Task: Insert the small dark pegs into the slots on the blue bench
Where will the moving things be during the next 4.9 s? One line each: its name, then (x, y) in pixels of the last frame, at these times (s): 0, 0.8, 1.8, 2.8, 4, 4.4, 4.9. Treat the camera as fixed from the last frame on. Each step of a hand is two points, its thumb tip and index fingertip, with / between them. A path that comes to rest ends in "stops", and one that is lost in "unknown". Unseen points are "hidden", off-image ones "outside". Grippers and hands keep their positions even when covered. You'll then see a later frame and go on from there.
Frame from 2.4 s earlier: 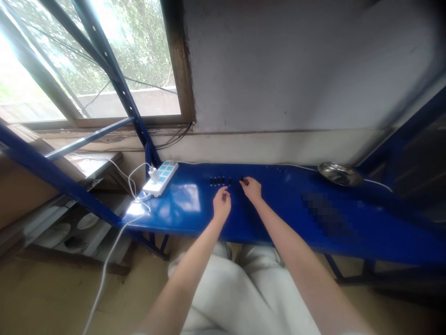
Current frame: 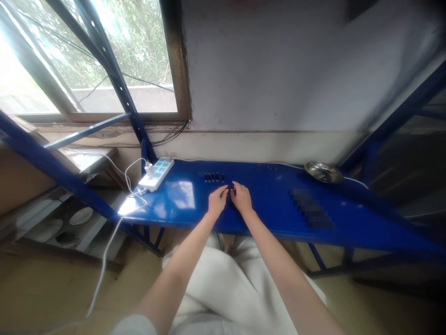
small dark peg: (230, 188) (231, 187) (232, 179) (228, 178) stops
left hand: (227, 191)/(228, 186) (228, 190)/(227, 185) (216, 186)/(219, 189) (220, 189)/(223, 193) stops
right hand: (233, 189)/(231, 182) (233, 185)/(233, 184) (232, 181)/(234, 175) (242, 189)/(241, 192) (241, 189)/(240, 192) (238, 190)/(236, 193) (228, 182)/(230, 181)

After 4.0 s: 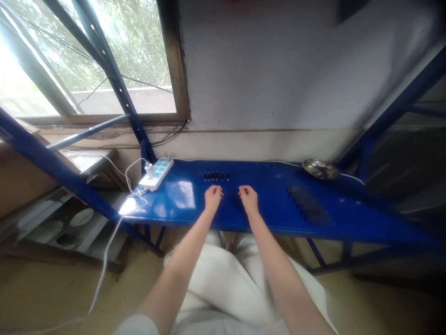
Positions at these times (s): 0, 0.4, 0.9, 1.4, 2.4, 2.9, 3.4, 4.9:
small dark peg: (227, 177) (227, 177) (228, 178) (227, 181) (227, 190) stops
left hand: (219, 187)/(222, 191) (219, 187)/(222, 191) (219, 187)/(222, 191) (221, 185)/(219, 182) (223, 187)/(225, 185) (224, 187)/(226, 191) (221, 186)/(223, 195) (217, 184)/(220, 193)
right hand: (240, 187)/(239, 190) (237, 188)/(236, 191) (227, 181)/(229, 179) (228, 181)/(226, 180) (232, 185)/(228, 194) (233, 185)/(229, 194) stops

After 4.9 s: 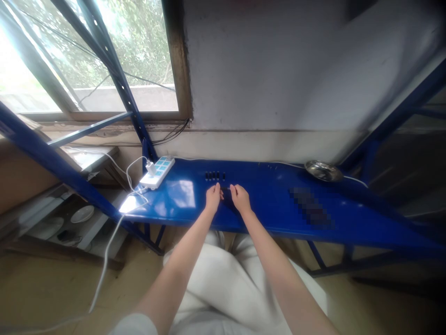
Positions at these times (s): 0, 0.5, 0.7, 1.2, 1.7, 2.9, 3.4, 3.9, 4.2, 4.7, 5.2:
small dark peg: (228, 188) (233, 184) (228, 188) (226, 189) (227, 191) (245, 172) stops
right hand: (232, 187)/(233, 195) (239, 184)/(237, 192) (230, 188)/(229, 191) (226, 191)/(223, 193) (224, 193)/(223, 197) (244, 173)/(245, 172) (247, 174)/(246, 171) (247, 176)/(249, 172) (245, 177)/(245, 175) (223, 181)/(223, 177) (231, 179)/(228, 174)

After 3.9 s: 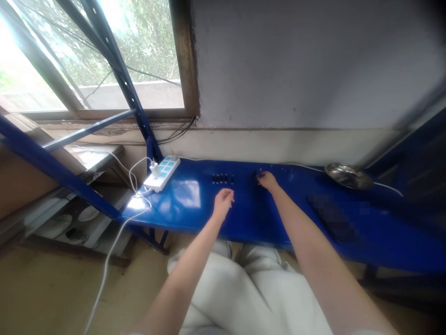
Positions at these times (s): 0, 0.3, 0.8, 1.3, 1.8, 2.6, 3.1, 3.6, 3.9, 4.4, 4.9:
small dark peg: (232, 178) (232, 178) (234, 180) (242, 182) (239, 193) (239, 197) (244, 189) (235, 196) (236, 198) (238, 197) (244, 195)
right hand: (258, 179)/(260, 175) (256, 181)/(256, 178) (231, 184)/(231, 179) (242, 184)/(238, 178) (245, 195)/(235, 188) (247, 191)/(243, 199) (247, 190)/(246, 195) (235, 196)/(232, 198) (233, 198)/(230, 199) (235, 196)/(235, 200) (239, 192)/(240, 195)

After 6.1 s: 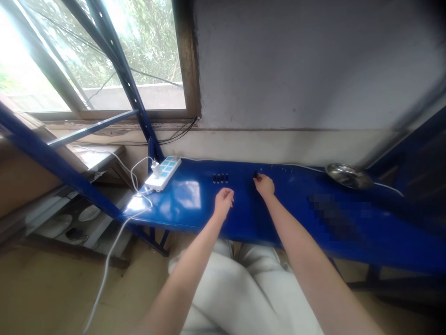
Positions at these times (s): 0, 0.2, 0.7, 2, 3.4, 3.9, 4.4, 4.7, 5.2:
small dark peg: (227, 178) (227, 178) (227, 178) (227, 178) (244, 189) (240, 192) stops
left hand: (233, 192)/(234, 195) (233, 192)/(234, 195) (233, 192)/(234, 195) (232, 193)/(233, 195) (232, 189)/(230, 185) (233, 192)/(234, 190) (235, 193)/(236, 194) (233, 191)/(234, 200) (230, 189)/(232, 202)
right hand: (255, 179)/(255, 180) (255, 179)/(255, 180) (255, 179)/(256, 180) (250, 183)/(250, 181) (243, 188)/(238, 183) (248, 191)/(243, 183) (246, 190)/(245, 200) stops

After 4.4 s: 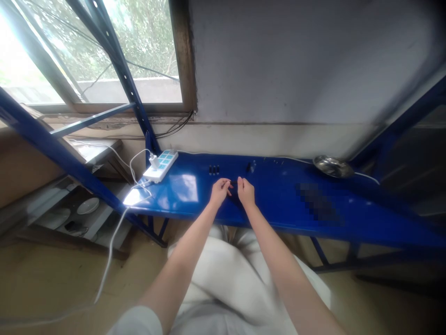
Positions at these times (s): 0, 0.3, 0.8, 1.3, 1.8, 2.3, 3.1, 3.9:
small dark peg: (233, 184) (232, 185) (233, 184) (238, 179) (230, 183) (233, 184) (251, 171) (254, 171)
right hand: (239, 179)/(239, 188) (238, 179)/(239, 189) (239, 179)/(238, 189) (244, 177)/(241, 185) (230, 184)/(228, 185) (229, 185)/(228, 186) (248, 172)/(249, 175) (252, 176)/(252, 175)

